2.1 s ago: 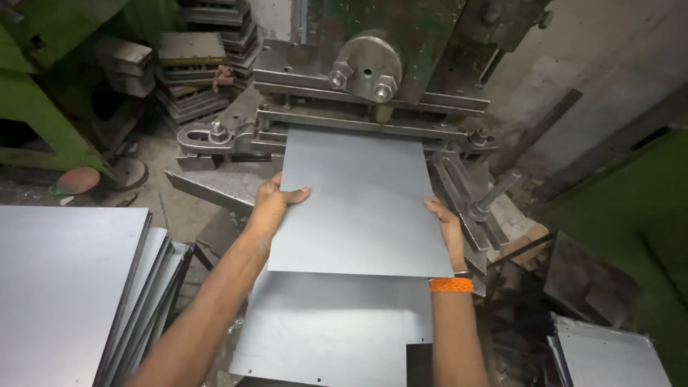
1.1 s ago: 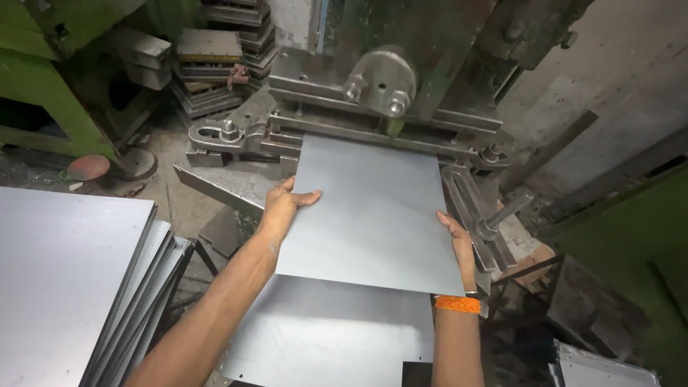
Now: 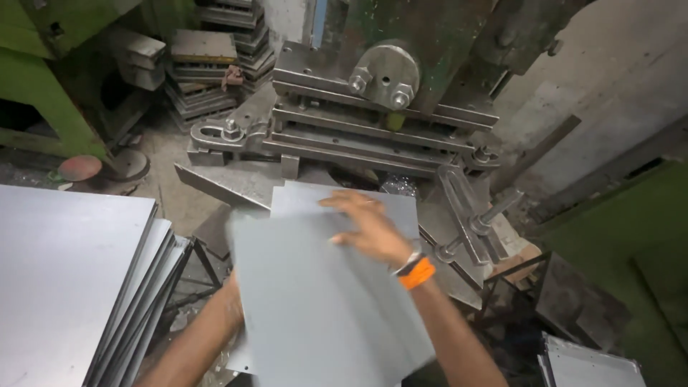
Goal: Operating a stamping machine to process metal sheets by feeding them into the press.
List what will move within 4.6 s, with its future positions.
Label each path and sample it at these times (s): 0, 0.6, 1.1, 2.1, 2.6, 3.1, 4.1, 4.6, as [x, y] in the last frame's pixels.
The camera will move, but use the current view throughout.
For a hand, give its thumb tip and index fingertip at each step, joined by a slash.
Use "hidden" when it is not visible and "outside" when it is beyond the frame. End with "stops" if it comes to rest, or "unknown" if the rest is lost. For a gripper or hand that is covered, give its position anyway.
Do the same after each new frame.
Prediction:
grey metal sheet: [328, 301] [361, 218] [366, 215] [365, 217] [339, 258] [352, 311] stops
grey metal sheet: [52, 279] [52, 279] [52, 279] [52, 279] [52, 279] outside [360, 219] [374, 207]
left hand: [282, 250]/[294, 243] [309, 211]/[306, 202] [321, 208]/[314, 196] [322, 209]/[313, 193] [273, 223]/[251, 191] [56, 277]/[8, 254] [308, 216]/[305, 203] [324, 198]/[322, 190]
right hand: [330, 241]/[319, 201] [424, 240]/[424, 226] [430, 247]/[425, 230] [432, 234]/[427, 224] [417, 260]/[436, 239] [162, 305]/[175, 276] [433, 250]/[428, 241] [437, 236]/[433, 225]

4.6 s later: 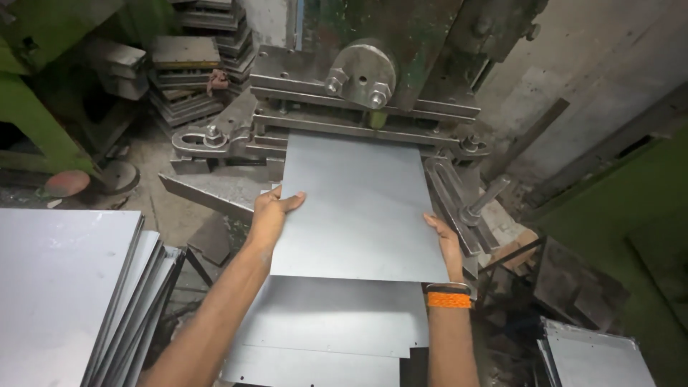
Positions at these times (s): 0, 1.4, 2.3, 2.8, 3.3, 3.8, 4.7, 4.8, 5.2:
grey metal sheet: [357, 204] [345, 240] [345, 212] [360, 206] [361, 206] [363, 210] [344, 274] stops
grey metal sheet: [45, 292] [45, 292] [45, 292] [45, 292] [45, 292] [45, 292] [45, 292] [45, 292] [11, 316]
left hand: [302, 200]/[300, 191] [233, 216]/[304, 218] [289, 212]/[290, 197] [312, 194]/[304, 181] [316, 192]/[305, 179] [318, 194]/[306, 178] [45, 235]/[3, 210] [26, 279]/outside [100, 298]/[53, 280]
right hand: [428, 229]/[423, 217] [409, 243]/[414, 229] [414, 227]/[413, 212] [440, 226]/[440, 213] [438, 219]/[436, 206] [440, 223]/[439, 215] [222, 306]/[225, 280] [163, 331]/[173, 294] [127, 342]/[150, 312]

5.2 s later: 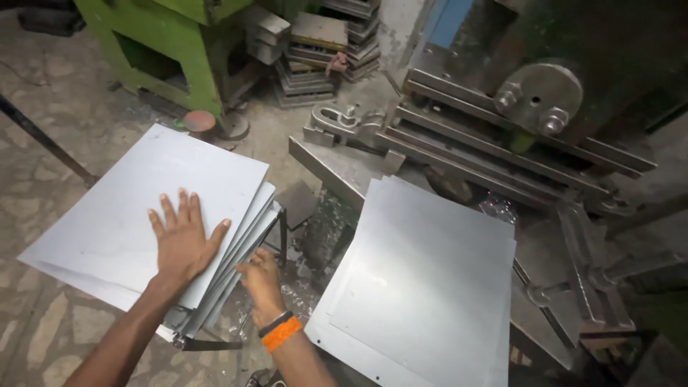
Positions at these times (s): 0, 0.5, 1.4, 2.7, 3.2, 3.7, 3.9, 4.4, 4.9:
grey metal sheet: [148, 213] [134, 218] [155, 217] [440, 231] [469, 218] [465, 214] [464, 220] [454, 226] [402, 292]
left hand: [226, 223]/[192, 195] [255, 142]/[245, 136] [267, 149]/[253, 152] [402, 217]/[395, 206] [437, 198]/[427, 189] [433, 195]/[423, 184] [433, 196]/[424, 184] [408, 194]/[405, 191] [374, 261]/[405, 255]
right hand: [240, 269]/[256, 249] [237, 272]/[244, 247] [231, 276]/[240, 250] [520, 267]/[526, 257] [541, 259]/[536, 244] [525, 259]/[528, 239] [536, 254]/[535, 241] [532, 251]/[524, 247] [420, 245]/[443, 191]

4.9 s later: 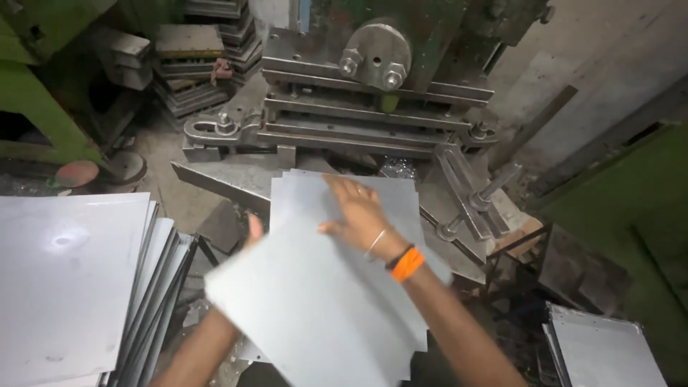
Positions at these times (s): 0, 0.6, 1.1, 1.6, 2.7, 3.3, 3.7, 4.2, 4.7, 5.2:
grey metal sheet: [317, 285] [362, 196] [361, 192] [362, 190] [335, 253] stops
grey metal sheet: [56, 282] [56, 282] [56, 282] [56, 282] [56, 282] outside outside outside outside [3, 297]
left hand: [272, 267]/[308, 249] [307, 182]/[301, 170] [310, 178]/[303, 167] [310, 179]/[302, 167] [231, 193]/[207, 173] [115, 284]/[76, 252] [134, 240]/[110, 209] [140, 194]/[130, 187] [133, 197]/[132, 191] [19, 253]/outside
right hand: [316, 235]/[324, 177] [429, 213]/[425, 205] [431, 206]/[426, 194] [436, 205]/[428, 194] [385, 234]/[397, 207] [154, 335]/[155, 327] [116, 358]/[112, 358] [118, 335]/[118, 339] [119, 338]/[119, 341] [129, 343]/[127, 346]

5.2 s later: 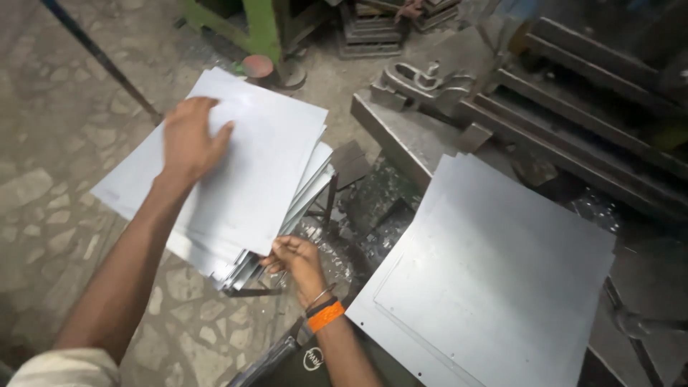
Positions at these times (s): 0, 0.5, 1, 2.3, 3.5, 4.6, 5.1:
grey metal sheet: [224, 167] [231, 167] [231, 166] [220, 172] [516, 275] [604, 225] [591, 224]
left hand: [231, 125]/[216, 103] [200, 158]/[160, 139] [208, 160]/[161, 139] [266, 204]/[229, 162] [431, 221]/[437, 183] [542, 183]/[534, 154] [544, 184]/[532, 155]
right hand: [276, 244]/[271, 244] [276, 246]/[275, 247] [277, 242]/[274, 242] [300, 236]/[291, 231] [576, 347]/[572, 321] [637, 291]/[650, 274] [653, 278]/[649, 269]

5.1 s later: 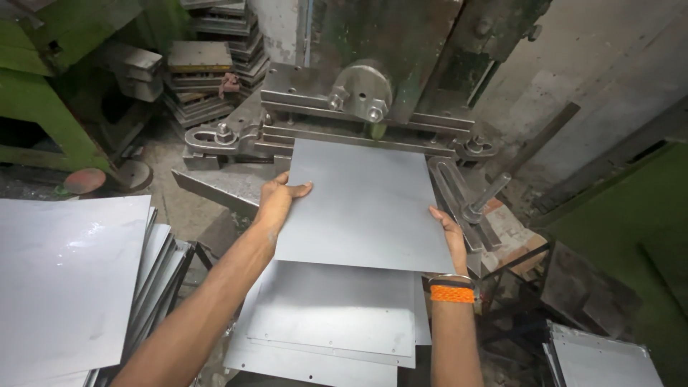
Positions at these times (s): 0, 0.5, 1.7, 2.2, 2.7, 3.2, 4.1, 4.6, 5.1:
grey metal sheet: [361, 202] [363, 211] [356, 209] [365, 200] [365, 206] [368, 202] [350, 269] stops
grey metal sheet: [56, 282] [56, 282] [56, 282] [56, 282] [56, 282] [56, 282] [56, 282] [69, 309] [76, 304]
left hand: [312, 192]/[303, 176] [294, 197]/[304, 195] [311, 199]/[306, 182] [323, 191]/[313, 173] [325, 192]/[314, 173] [326, 188]/[316, 171] [101, 220]/[42, 203] [123, 288]/[88, 273] [89, 300]/[51, 292]
right hand: [436, 215]/[432, 211] [422, 226]/[427, 218] [418, 224]/[421, 213] [440, 211]/[435, 210] [436, 215]/[434, 210] [428, 211]/[428, 202] [196, 282]/[219, 254] [169, 362]/[166, 357] [163, 364]/[162, 362]

